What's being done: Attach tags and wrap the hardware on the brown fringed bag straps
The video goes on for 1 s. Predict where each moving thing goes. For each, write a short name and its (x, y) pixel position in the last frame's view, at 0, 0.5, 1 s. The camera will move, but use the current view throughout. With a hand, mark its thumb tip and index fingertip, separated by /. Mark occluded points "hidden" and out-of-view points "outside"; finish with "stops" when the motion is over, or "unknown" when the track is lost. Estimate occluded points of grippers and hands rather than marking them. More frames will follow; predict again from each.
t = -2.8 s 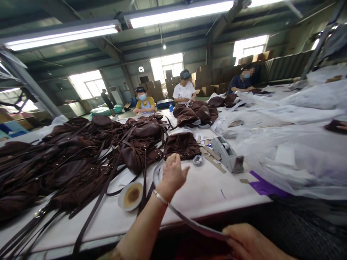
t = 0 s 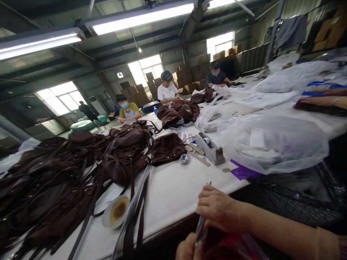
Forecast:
brown bag strap wrapped in translucent white sleeve: (200, 230) (177, 249) (172, 242)
right hand: (204, 228)/(205, 221) (211, 183)/(216, 187) (208, 179)/(212, 183)

